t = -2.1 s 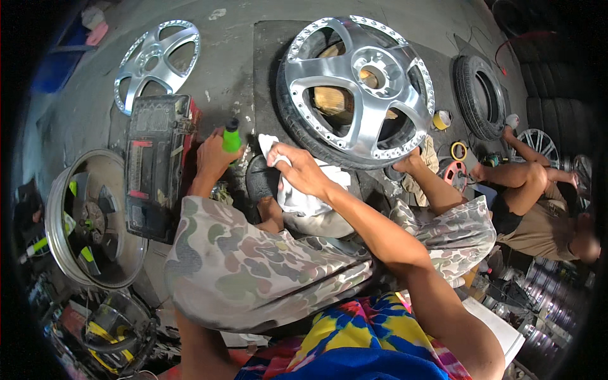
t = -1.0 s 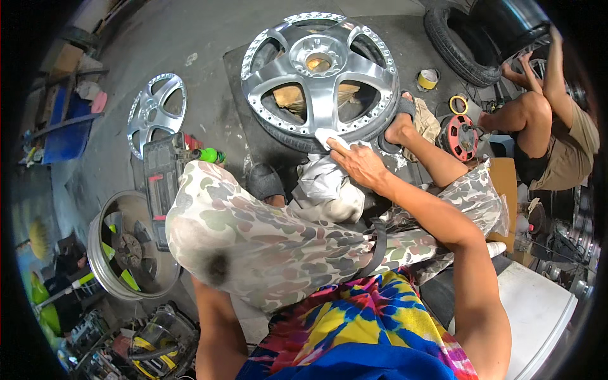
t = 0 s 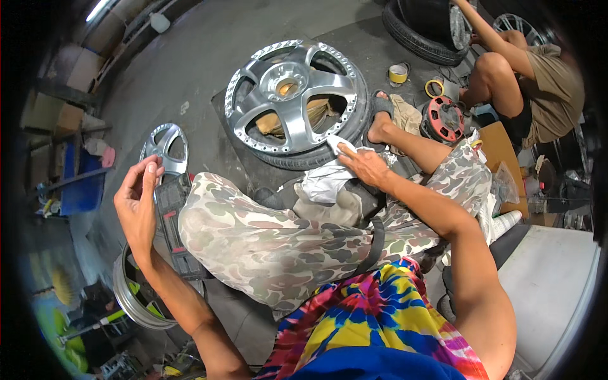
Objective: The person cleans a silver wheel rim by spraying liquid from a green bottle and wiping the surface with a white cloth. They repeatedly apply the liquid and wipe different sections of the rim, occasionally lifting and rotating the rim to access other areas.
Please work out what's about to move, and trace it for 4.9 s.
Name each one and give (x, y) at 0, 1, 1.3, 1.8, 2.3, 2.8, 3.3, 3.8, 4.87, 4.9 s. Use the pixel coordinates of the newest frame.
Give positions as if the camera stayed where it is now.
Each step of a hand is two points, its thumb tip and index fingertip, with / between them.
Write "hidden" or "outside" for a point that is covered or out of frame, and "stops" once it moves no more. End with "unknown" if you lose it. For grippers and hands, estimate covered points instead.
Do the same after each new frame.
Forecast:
white cloth: (330, 175) (391, 159) (361, 194) (345, 179) (291, 156) (296, 165) (292, 172) (330, 174) (324, 158) (327, 157)
left hand: (154, 166)/(157, 159) (319, 144)/(321, 118) (308, 151)/(318, 117) (283, 140)/(284, 132) (269, 111)/(259, 116) (271, 117)/(265, 121) (261, 136)/(258, 141) (309, 158)/(310, 153) (314, 123)/(319, 134) (317, 128)/(321, 137)
right hand: (354, 165)/(343, 157) (365, 153)/(356, 142) (377, 196)/(372, 189) (385, 182)/(379, 176) (446, 224)/(442, 220) (400, 263)/(401, 264) (387, 226)/(401, 219) (446, 137)/(444, 132) (345, 139)/(337, 150) (351, 138)/(341, 147)

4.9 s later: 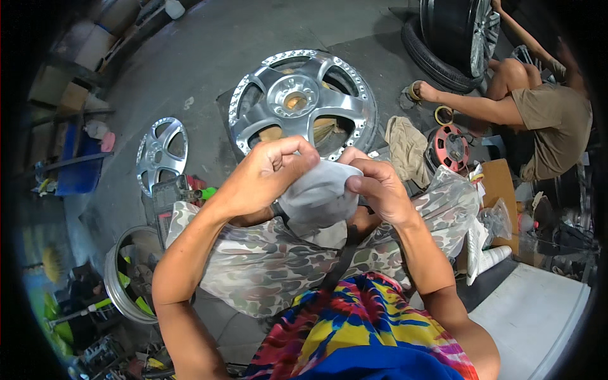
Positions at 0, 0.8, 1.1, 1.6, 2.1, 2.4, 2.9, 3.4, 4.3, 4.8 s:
white cloth: (319, 195) (340, 193) (341, 193) (373, 193) (368, 175) (365, 174) (366, 166) (351, 190) (380, 163) (248, 131)
left hand: (313, 165)/(316, 172) (314, 376)/(331, 348) outside/(334, 340) (314, 279)/(326, 253) (317, 267)/(314, 255) (320, 265)/(312, 253) (320, 251)/(309, 241) (326, 252)/(317, 238) (325, 257)/(330, 219) (225, 245)/(245, 193)
right hand: (346, 178)/(336, 185) (336, 213)/(330, 185) (340, 213)/(333, 187) (379, 158)/(382, 146) (378, 127)/(379, 118) (374, 123)/(373, 116) (373, 112)/(373, 108) (360, 160)/(364, 150) (465, 24)/outside (298, 94)/(327, 47)

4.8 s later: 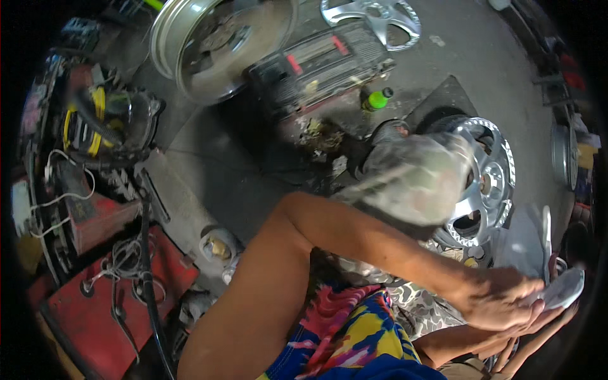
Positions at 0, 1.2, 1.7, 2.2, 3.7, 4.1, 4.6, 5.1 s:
white cloth: (532, 256) (435, 258) (433, 263) (425, 283) (437, 237) (427, 254) (416, 241) hidden
crumpled dirty wad of scrap: (321, 138) (345, 183) (344, 195) (337, 187) hidden hidden hidden (301, 179)
left hand: (520, 317)/(527, 304) (346, 160)/(351, 172) (355, 180)/(361, 180) (338, 177)/(350, 184) (340, 119)/(336, 115) (328, 160)/(327, 161) (329, 174)/(334, 179) (306, 163)/(318, 170)
right hand: (539, 285)/(548, 284) (452, 245)/(469, 234) (449, 242)/(465, 231) (452, 242)/(464, 231) (435, 212)/(434, 193) (411, 242)/(415, 226) (397, 230)/(401, 222) (397, 229)/(400, 229)

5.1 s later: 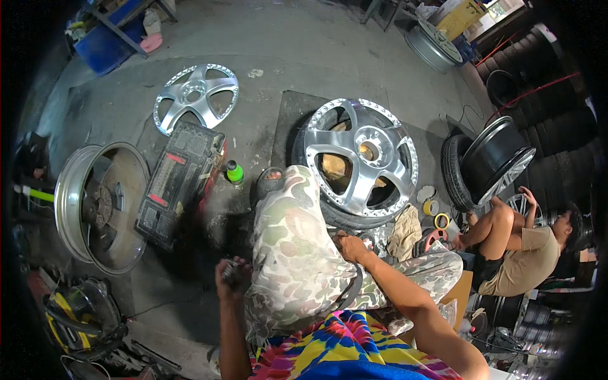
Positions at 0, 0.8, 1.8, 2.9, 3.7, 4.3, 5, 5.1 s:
crumpled dirty wad of scrap: (233, 274) (242, 282) (253, 266) (255, 257) hidden hidden hidden hidden
left hand: (224, 261)/(237, 260) (236, 272)/(251, 261) (237, 249)/(261, 248) (185, 268)/(237, 225) (274, 216)/(285, 230) (358, 222)/(353, 218) (324, 205)/(315, 202) (321, 214)/(312, 207)
right hand: (338, 248)/(341, 245) (339, 251)/(345, 242) (336, 241)/(337, 237) (266, 297)/(239, 282) (531, 82)/(532, 80) (404, 213)/(404, 210) (327, 236)/(329, 230) (327, 240)/(328, 234)

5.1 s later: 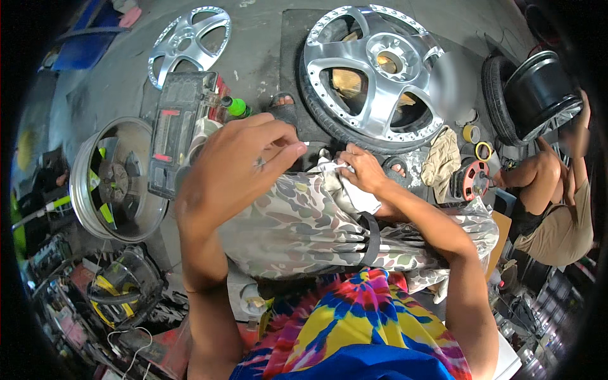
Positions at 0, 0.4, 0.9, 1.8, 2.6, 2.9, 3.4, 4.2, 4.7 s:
green bottle with black cap: (237, 107) (237, 107) (237, 107) (237, 107) (237, 107) (237, 107) (252, 108) (255, 126) (253, 127)
white cloth: (353, 190) (371, 219) (368, 237) (344, 270) (332, 150) (299, 125) (259, 98) (249, 107) (250, 106)
left hand: (299, 155)/(291, 145) (345, 203)/(340, 182) (351, 148)/(344, 158) (323, 172)/(312, 166) (225, 140)/(229, 139) (255, 138)/(234, 136) (259, 113)/(246, 103) (255, 140)/(242, 130) (253, 139)/(241, 129)
right hand: (345, 169)/(346, 162) (374, 190)/(379, 179) (376, 195)/(378, 190) (392, 214)/(385, 197) (344, 155)/(340, 118) (325, 142)/(323, 116) (294, 109)/(289, 105) (279, 116)/(272, 109) (277, 114)/(270, 106)

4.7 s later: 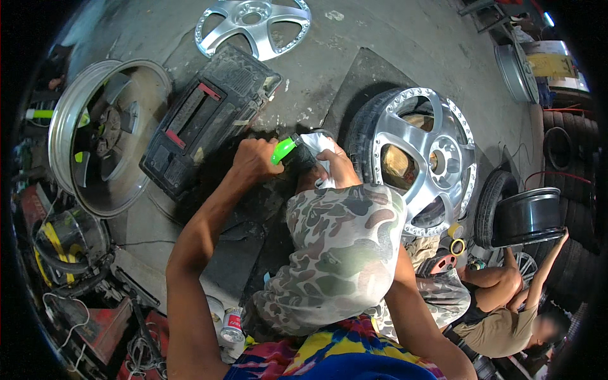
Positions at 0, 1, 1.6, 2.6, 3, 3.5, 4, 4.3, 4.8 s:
green bottle with black cap: (282, 150) (280, 146) (261, 128) (269, 150) (275, 165) (275, 165) (275, 165) hidden hidden
white cloth: (318, 148) (313, 144) (363, 216) (373, 204) (375, 201) (362, 222) (353, 200) (405, 250) (419, 254)
left hand: (279, 165)/(271, 148) (275, 158)/(271, 143) (279, 130)/(269, 120) (418, 345)/(432, 337) (403, 337)/(414, 329) (401, 335)/(404, 330) (394, 323)/(398, 317) (374, 324)/(379, 313) (440, 100)/(430, 92)
right hand: (319, 155)/(314, 143) (315, 150)/(310, 143) (367, 227)/(367, 212) (391, 219)/(390, 213) (381, 151)/(382, 150) (390, 209)/(394, 206) (384, 207)/(385, 200) (433, 245)/(431, 239) (450, 243)/(446, 240)

